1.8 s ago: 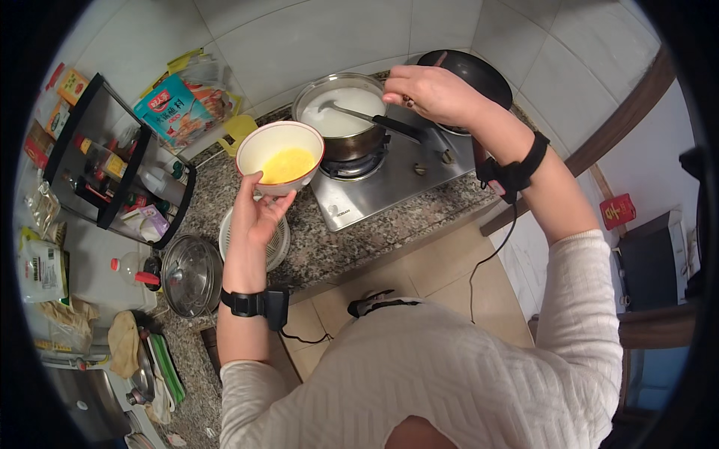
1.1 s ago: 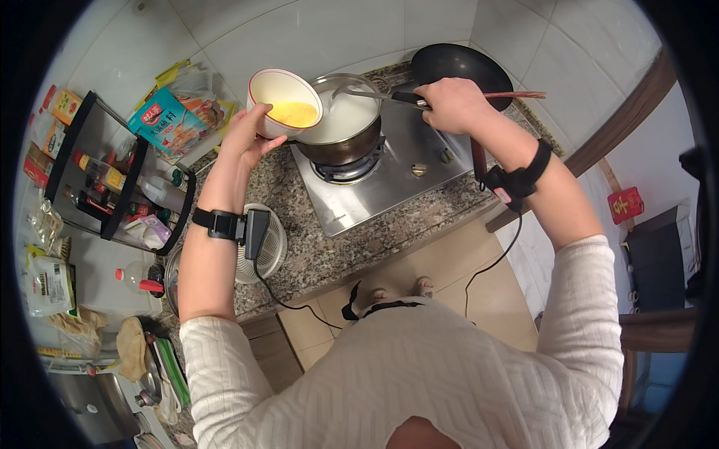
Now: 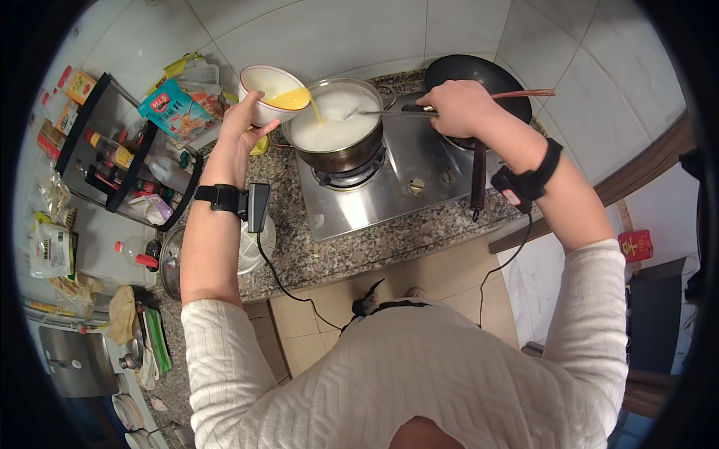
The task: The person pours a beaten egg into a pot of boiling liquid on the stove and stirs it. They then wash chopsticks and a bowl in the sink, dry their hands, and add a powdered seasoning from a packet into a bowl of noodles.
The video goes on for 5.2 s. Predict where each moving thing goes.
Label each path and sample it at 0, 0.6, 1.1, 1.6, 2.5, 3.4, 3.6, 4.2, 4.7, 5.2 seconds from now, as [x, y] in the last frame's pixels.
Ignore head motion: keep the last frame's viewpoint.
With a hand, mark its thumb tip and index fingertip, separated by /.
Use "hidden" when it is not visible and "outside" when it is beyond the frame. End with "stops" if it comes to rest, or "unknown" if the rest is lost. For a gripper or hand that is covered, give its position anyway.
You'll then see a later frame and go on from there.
white bowl with red rim: [274, 95] [276, 91] [279, 91] [286, 82] [303, 82] [287, 87] [278, 89] [266, 111] [275, 98] [279, 101]
metal ladle with black handle: [395, 111] [389, 111] [373, 111] [364, 122] [376, 111] [386, 111] [389, 116] [384, 100] [374, 113] [383, 87]
pair of reddish-brown wooden chopsticks: [502, 95] [494, 90] [481, 90] [467, 94] [476, 99] [503, 111] [456, 116] [448, 138] [413, 109] [462, 128]
left hand: [263, 92]/[260, 96] [267, 90]/[256, 94] [279, 97]/[252, 88] [288, 100]/[259, 68] [298, 113]/[279, 62] [290, 106]/[254, 73] [277, 97]/[243, 96] [264, 120]/[235, 118] [275, 104]/[246, 96] [277, 98]/[254, 100]
right hand: [443, 117]/[427, 108] [435, 115]/[416, 106] [415, 115]/[400, 103] [402, 125]/[387, 113] [415, 115]/[409, 111] [420, 119]/[414, 112] [397, 101]/[393, 105] [421, 80]/[414, 85] [400, 121]/[398, 119] [435, 51]/[430, 57]

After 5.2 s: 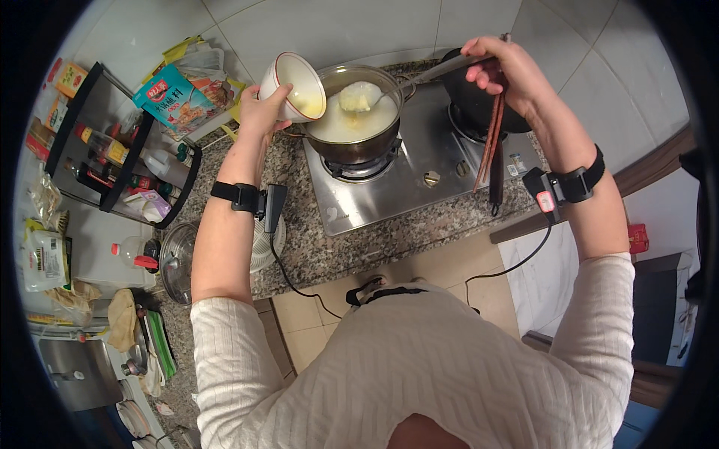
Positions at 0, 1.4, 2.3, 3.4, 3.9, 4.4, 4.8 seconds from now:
white bowl with red rim: [292, 88] [301, 78] [286, 78] [309, 84] [288, 73] [290, 74] [297, 72]
metal ladle with black handle: [418, 79] [437, 76] [423, 102] [405, 42] [440, 27] [433, 84] [418, 101]
pair of reddish-brown wooden chopsticks: [494, 126] [517, 93] [481, 138] [495, 30] [540, 81] [502, 78] [462, 86]
left hand: [291, 84]/[263, 87] [303, 92]/[273, 61] [274, 94]/[247, 86] [277, 71]/[289, 88] [256, 84]/[276, 87] [271, 85]/[267, 83] [293, 86]/[265, 69]
right hand: [472, 47]/[464, 52] [486, 88]/[479, 84] [449, 78]/[446, 84] [450, 45]/[442, 43] [511, 38]/[500, 32] [470, 81]/[464, 81] [445, 97]/[443, 93]

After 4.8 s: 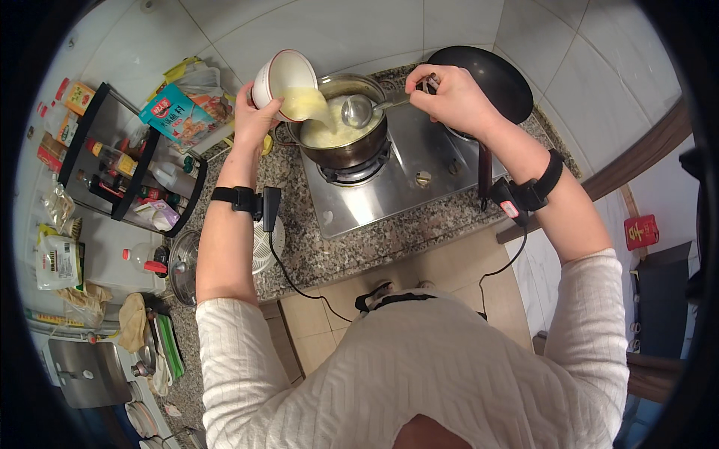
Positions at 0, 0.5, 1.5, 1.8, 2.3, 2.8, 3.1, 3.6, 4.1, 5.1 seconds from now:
white bowl with red rim: [285, 85] [303, 77] [292, 85] [303, 81] [317, 65] [298, 72] [276, 90] [296, 204] [243, 267] [147, 345]
metal ladle with black handle: [391, 102] [393, 99] [405, 97] [410, 85] [418, 102] [418, 107] [422, 104] [365, 118] [391, 108] [386, 110]
pair of reddish-brown wooden chopsticks: [433, 83] [430, 95] [524, 140] [533, 135] [549, 126] [549, 135] [543, 143] [484, 114] [430, 79] hidden
left hand: [281, 99]/[256, 84] [296, 106]/[286, 57] [281, 107]/[244, 88] [292, 104]/[254, 78] [303, 90]/[264, 64] [290, 87]/[247, 75] [251, 109]/[242, 109] [282, 232]/[270, 204] [239, 298]/[242, 270] [159, 371]/[155, 349]
right hand: [416, 95]/[415, 92] [423, 103]/[417, 93] [455, 123]/[435, 112] [475, 126]/[459, 114] [489, 141]/[473, 130] [486, 151]/[470, 139] [477, 133]/[463, 123] [419, 120]/[395, 118] [417, 88]/[414, 83] [423, 97]/[421, 87]

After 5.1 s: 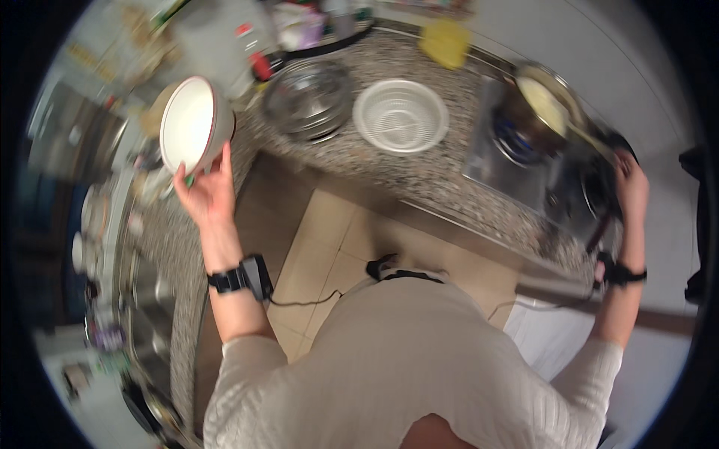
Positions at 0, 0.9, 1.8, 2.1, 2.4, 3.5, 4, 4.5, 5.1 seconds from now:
white bowl with red rim: [194, 127] [168, 253] stops
metal ladle with black handle: [590, 139] [592, 136] [590, 139] [583, 134] [575, 119] [607, 122] [585, 121] [584, 134] [600, 125]
pair of reddish-brown wooden chopsticks: hidden hidden [630, 164] [630, 149] [642, 194] [653, 161] [617, 141] [619, 210] [653, 199]
left hand: [183, 167]/[193, 141] [174, 260]/[178, 256] [257, 202]/[252, 193] [288, 200]/[282, 188] [305, 218]/[300, 205] [352, 215]/[357, 200] [353, 218]/[359, 202] [354, 216]/[359, 201] [363, 206]/[370, 190]
right hand: [619, 159]/[620, 152] [618, 152]/[617, 146] [623, 160]/[622, 153] [621, 145]/[616, 141] [607, 145]/[606, 136] [646, 149]/[643, 145] [614, 137]/[613, 131] [626, 144]/[619, 142] [623, 152]/[627, 147]

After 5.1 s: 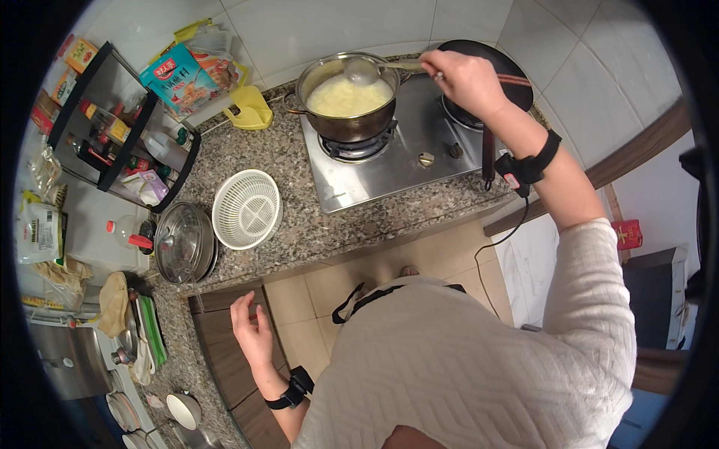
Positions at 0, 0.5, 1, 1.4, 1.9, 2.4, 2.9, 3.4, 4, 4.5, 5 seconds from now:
metal ladle with black handle: [398, 65] [409, 79] [384, 73] [364, 97] [365, 110] stops
pair of reddish-brown wooden chopsticks: [503, 79] [437, 51] [434, 57] [466, 95] [482, 104] [335, 212] [212, 338] [182, 424] [182, 408] stops
left hand: [258, 307]/[253, 293] [248, 320]/[244, 307] [235, 326]/[232, 314] [240, 323]/[236, 311] [273, 314]/[270, 301] [311, 281]/[337, 268] [251, 360]/[253, 344] [202, 431]/[196, 430] [194, 413]/[187, 413] [197, 422]/[185, 434] [278, 435]/[260, 440]
right hand: [431, 70]/[431, 62] [425, 56]/[425, 52] [414, 58]/[418, 55] [393, 126]/[385, 118] [402, 157]/[395, 137] [345, 327]/[339, 312] [286, 378]/[259, 391] [279, 299]/[256, 290] [366, 254]/[361, 235] [417, 170]/[424, 151] [432, 154]/[433, 150]

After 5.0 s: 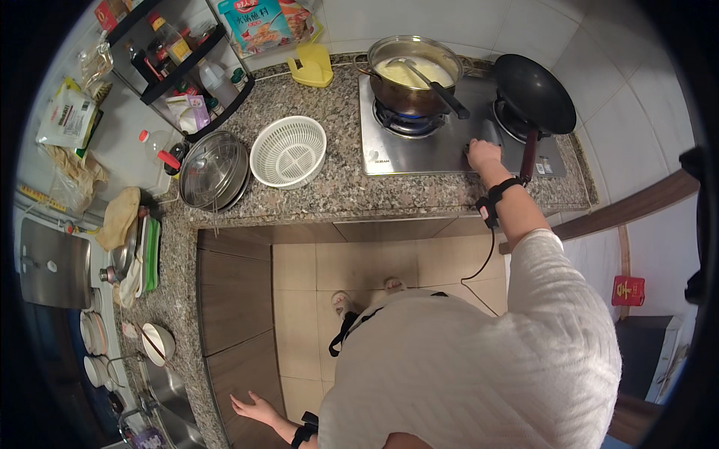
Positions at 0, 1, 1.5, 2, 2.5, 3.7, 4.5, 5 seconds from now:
pair of reddish-brown wooden chopsticks: [152, 342] [152, 342] [152, 342] [152, 342] [152, 342] [152, 342] [148, 360] outside
left hand: [248, 394]/[228, 394] [261, 397]/[247, 393] [270, 400]/[255, 396] [272, 402]/[258, 398] [275, 405]/[261, 401] outside outside outside
right hand: [475, 150]/[476, 147] [470, 144]/[474, 144] [469, 144]/[475, 143] [470, 143]/[474, 143] [476, 142]/[477, 141] [169, 343]/[164, 327] [148, 355]/[145, 351] outside

